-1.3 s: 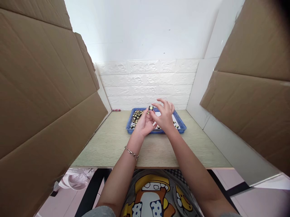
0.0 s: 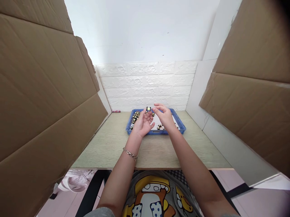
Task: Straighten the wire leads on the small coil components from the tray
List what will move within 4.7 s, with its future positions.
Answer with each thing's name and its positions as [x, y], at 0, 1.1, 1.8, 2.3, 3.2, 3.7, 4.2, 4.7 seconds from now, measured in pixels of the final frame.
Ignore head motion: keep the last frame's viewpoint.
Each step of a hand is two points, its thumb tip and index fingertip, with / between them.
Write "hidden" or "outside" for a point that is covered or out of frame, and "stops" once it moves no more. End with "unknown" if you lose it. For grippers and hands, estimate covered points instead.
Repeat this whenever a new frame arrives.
left hand: [146, 108]/[150, 112] [144, 108]/[144, 109] [143, 108]/[142, 109] [135, 109]/[139, 113] [144, 110]/[144, 110] [143, 110]/[144, 111] [144, 111]/[144, 114] [141, 110]/[143, 111]
right hand: [153, 108]/[152, 110] [149, 113]/[150, 108] [148, 114]/[149, 110] [149, 113]/[150, 109] [148, 114]/[149, 111] stops

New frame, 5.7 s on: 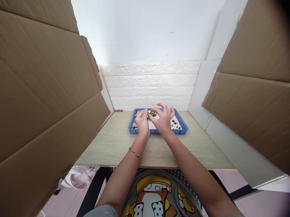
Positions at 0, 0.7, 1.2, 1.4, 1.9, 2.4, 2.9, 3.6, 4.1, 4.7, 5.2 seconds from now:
left hand: [147, 109]/[148, 113] [144, 109]/[146, 109] [146, 109]/[146, 106] [146, 108]/[145, 105] [145, 106]/[145, 106] [146, 106]/[146, 108] [144, 108]/[146, 108] [140, 107]/[143, 109] [142, 108]/[146, 107] [143, 107]/[146, 106] [147, 107]/[147, 107]

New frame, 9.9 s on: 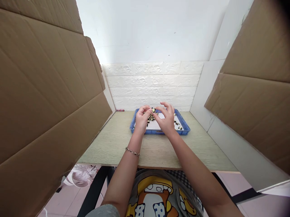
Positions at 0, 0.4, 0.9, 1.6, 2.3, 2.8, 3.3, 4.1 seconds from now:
small yellow and black coil with wire leads: [153, 110] [153, 111] [153, 110] [151, 112] [153, 111] [159, 111] [165, 127] [163, 129]
left hand: [151, 109]/[150, 109] [150, 108]/[151, 109] [150, 108]/[150, 109] [148, 107]/[148, 106] [142, 107]/[144, 108] [143, 107]/[149, 111] [149, 124]/[157, 128] [147, 128]/[160, 128]
right hand: [153, 113]/[154, 109] [153, 113]/[154, 110] [154, 113]/[154, 110] [151, 114]/[152, 111] [153, 113]/[154, 110] [159, 115]/[161, 111] [168, 129]/[168, 124] [166, 132]/[167, 126]

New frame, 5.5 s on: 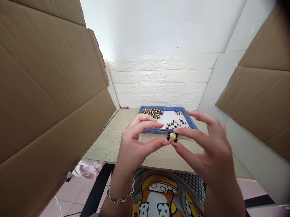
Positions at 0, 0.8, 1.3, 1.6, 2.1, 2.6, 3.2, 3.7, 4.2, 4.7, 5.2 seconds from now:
small yellow and black coil with wire leads: [173, 137] [172, 139] [173, 141] [172, 141] [172, 140] [172, 142] [173, 142] [172, 144] [172, 144] [172, 147] [171, 150]
left hand: [165, 142]/[164, 126] [162, 140]/[164, 138] [158, 138]/[167, 140] [156, 138]/[163, 140] [151, 137]/[160, 139] [155, 136]/[158, 135] [152, 138]/[159, 143] [152, 141]/[159, 142] [155, 140]/[157, 137] [154, 141]/[160, 144] [154, 141]/[162, 148]
right hand: [177, 138]/[176, 133] [178, 139]/[177, 135] [179, 141]/[177, 137] [179, 141]/[177, 137] [178, 140]/[177, 137] [178, 142]/[177, 139] [178, 141]/[177, 138] [180, 143]/[177, 142] [179, 144]/[177, 141] [179, 146]/[176, 142] [179, 149]/[175, 145]

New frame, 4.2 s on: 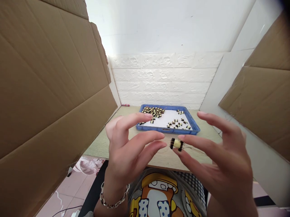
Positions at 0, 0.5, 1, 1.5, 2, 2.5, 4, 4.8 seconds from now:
small yellow and black coil with wire leads: [177, 144] [177, 147] [176, 150] [176, 150] [173, 136] [167, 117] [164, 114] [164, 117]
left hand: [158, 138]/[162, 136] [157, 139]/[165, 143] [158, 140]/[167, 148] [158, 143]/[167, 152] [144, 126]/[150, 123] [160, 116]/[163, 120] [160, 109]/[161, 112] [160, 111]/[161, 113]
right hand: [184, 144]/[182, 141] [184, 146]/[181, 142] [183, 149]/[180, 145] [182, 148]/[179, 145] [176, 138]/[179, 133] [169, 121]/[171, 117] [168, 118]/[168, 114] [167, 120]/[169, 117]

